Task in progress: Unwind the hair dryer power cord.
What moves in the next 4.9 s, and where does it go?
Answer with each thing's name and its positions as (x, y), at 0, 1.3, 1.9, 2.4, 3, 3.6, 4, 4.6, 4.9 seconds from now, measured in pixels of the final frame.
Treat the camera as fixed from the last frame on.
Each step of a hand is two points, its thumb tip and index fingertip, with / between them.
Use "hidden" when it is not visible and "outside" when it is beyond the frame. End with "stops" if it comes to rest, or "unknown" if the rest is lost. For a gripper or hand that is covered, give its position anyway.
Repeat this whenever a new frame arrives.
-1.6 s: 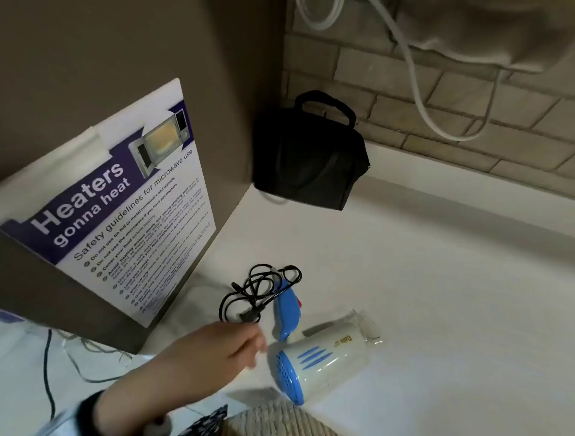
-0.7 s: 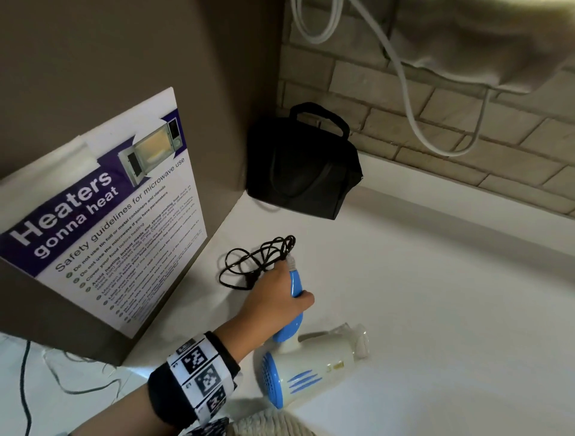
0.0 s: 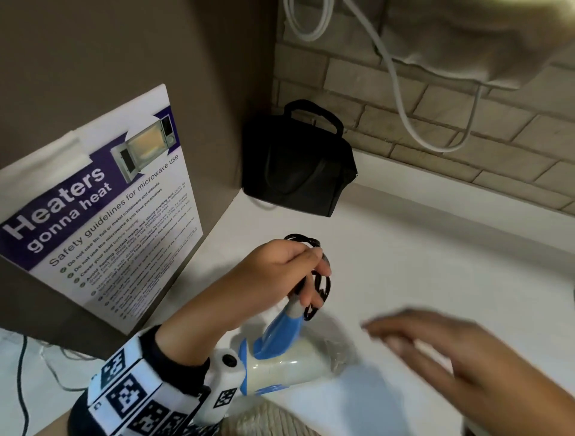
white and blue hair dryer: hidden (269, 361) (255, 355) (261, 346) (257, 344) (253, 321) (278, 279) (295, 310) (295, 310)
black power cord: hidden (310, 286) (339, 292) (319, 265) (323, 252) (335, 230) (320, 237) (301, 260) (302, 239)

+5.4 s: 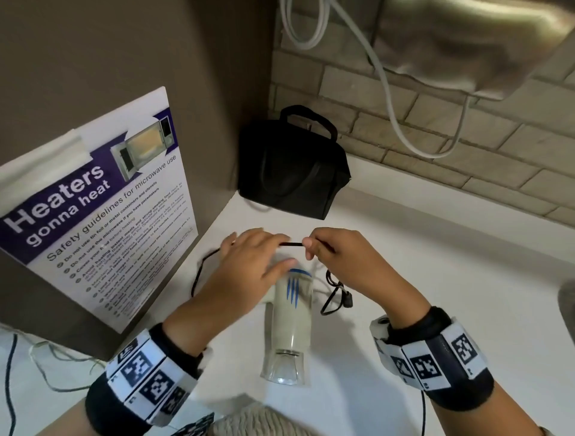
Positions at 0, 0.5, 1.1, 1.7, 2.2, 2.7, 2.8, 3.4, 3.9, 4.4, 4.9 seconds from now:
black power cord: (301, 245) (311, 273) (298, 238) (290, 236) (292, 227) (315, 215) (323, 228) (330, 258) (312, 241) (290, 201) (276, 195)
left hand: (292, 259)/(286, 246) (281, 227)/(289, 251) (220, 202)/(231, 195) (193, 179)/(201, 191) (189, 199)/(203, 210) (264, 210)/(251, 173) (297, 220)/(302, 192) (317, 229)/(327, 246) (299, 205)/(309, 231) (236, 161)/(256, 186) (210, 144)/(242, 165)
right hand: (305, 237)/(311, 258) (305, 232)/(314, 261) (319, 251)/(329, 274) (339, 262)/(352, 282) (347, 260)/(350, 274) (362, 232)/(363, 255) (351, 231)/(356, 256) (335, 226)/(329, 252) (328, 224)/(336, 248) (337, 238)/(336, 254) (342, 252)/(334, 262)

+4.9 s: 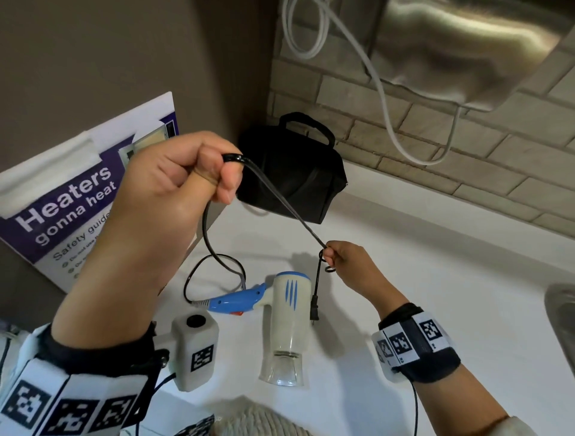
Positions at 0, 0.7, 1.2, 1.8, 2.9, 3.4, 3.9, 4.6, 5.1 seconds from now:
black power cord: (279, 198) (299, 215) (219, 247) (307, 237) (301, 238) (332, 239) (322, 236) (338, 219) (325, 227)
left hand: (224, 148)/(255, 168) (238, 196)/(236, 167) (336, 254)/(329, 248) (294, 227)/(318, 229) (272, 219)/(287, 227) (313, 241)/(323, 257) (292, 202)/(306, 213) (309, 207)/(331, 215) (287, 207)/(318, 210)
right hand: (340, 255)/(332, 265) (352, 242)/(341, 253) (333, 254)/(325, 266) (366, 219)/(353, 218) (338, 254)/(328, 260) (351, 232)/(346, 246) (347, 271)/(348, 277) (336, 219)/(343, 259) (335, 235)/(338, 263)

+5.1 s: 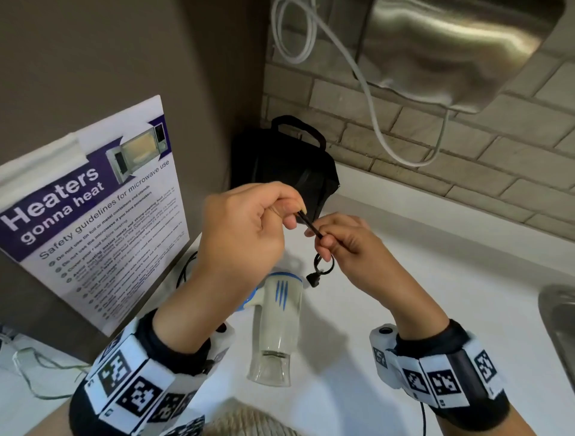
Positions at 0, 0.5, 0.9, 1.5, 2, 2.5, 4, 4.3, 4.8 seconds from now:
black power cord: (310, 227) (287, 216) (307, 218) (277, 233) (289, 228) (305, 256) (303, 260) (302, 260) (271, 231)
left hand: (271, 206)/(300, 209) (238, 187)/(252, 196) (275, 218)/(281, 217) (242, 215)/(258, 218) (270, 224)/(280, 218) (296, 243)/(302, 259) (298, 232)/(289, 249) (297, 230)/(291, 245) (261, 209)/(267, 219)
right hand: (322, 235)/(323, 262) (333, 237)/(326, 256) (333, 235)/(325, 241) (322, 258)/(318, 272) (360, 228)/(355, 231) (372, 207)/(367, 210) (313, 237)/(302, 248) (301, 250)/(294, 249) (357, 239)/(360, 224)

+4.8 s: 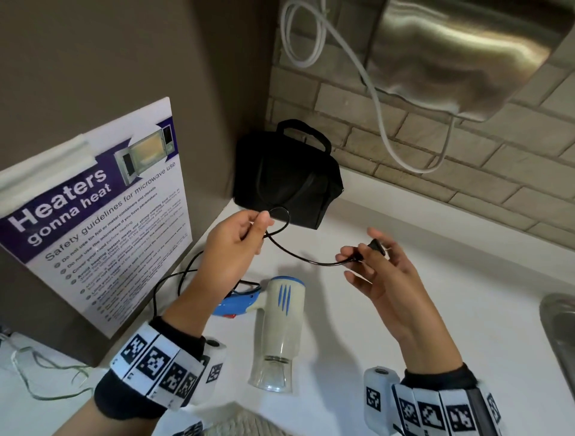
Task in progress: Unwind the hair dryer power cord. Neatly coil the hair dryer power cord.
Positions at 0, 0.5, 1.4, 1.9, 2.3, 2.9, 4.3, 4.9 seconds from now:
black power cord: (277, 236) (307, 229) (306, 269) (299, 226) (281, 221) (268, 218) (289, 231) (231, 283)
left hand: (268, 213)/(273, 223) (292, 225)/(301, 227) (305, 222)/(317, 244) (271, 202)/(287, 221) (235, 186)/(252, 207) (212, 182)/(223, 217) (263, 257)/(250, 268) (182, 287)/(177, 306)
right hand: (363, 245)/(366, 230) (325, 281)/(314, 286) (325, 222)/(301, 222) (325, 235)/(314, 245) (333, 255)/(329, 268) (370, 261)/(382, 280) (364, 306)/(362, 301) (321, 302)/(322, 287)

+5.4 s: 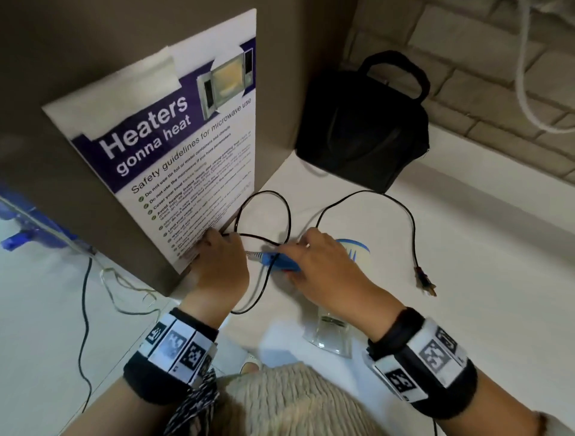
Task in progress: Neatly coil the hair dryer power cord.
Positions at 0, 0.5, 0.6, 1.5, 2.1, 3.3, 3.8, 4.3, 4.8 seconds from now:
white and blue hair dryer: (332, 319) (332, 319) (332, 319) (341, 283) (353, 276) (335, 280) (320, 282) (310, 256) (312, 252)
black power cord: (283, 236) (293, 221) (295, 224) (356, 220) (371, 219) (434, 231) (391, 186) (371, 225) (373, 234)
left hand: (236, 257)/(228, 249) (268, 220)/(262, 255) (270, 218)/(269, 253) (274, 228)/(268, 237) (283, 186)/(290, 192) (442, 182)/(481, 151) (318, 126)/(348, 110) (299, 133)/(324, 130) (333, 160)/(348, 134)
right hand: (286, 271)/(273, 244) (291, 246)/(288, 246) (311, 225)/(304, 225) (396, 187)/(374, 192) (431, 218)/(415, 210) (471, 142)/(398, 159) (440, 225)/(413, 220) (413, 286)/(400, 295) (447, 257)/(409, 257)

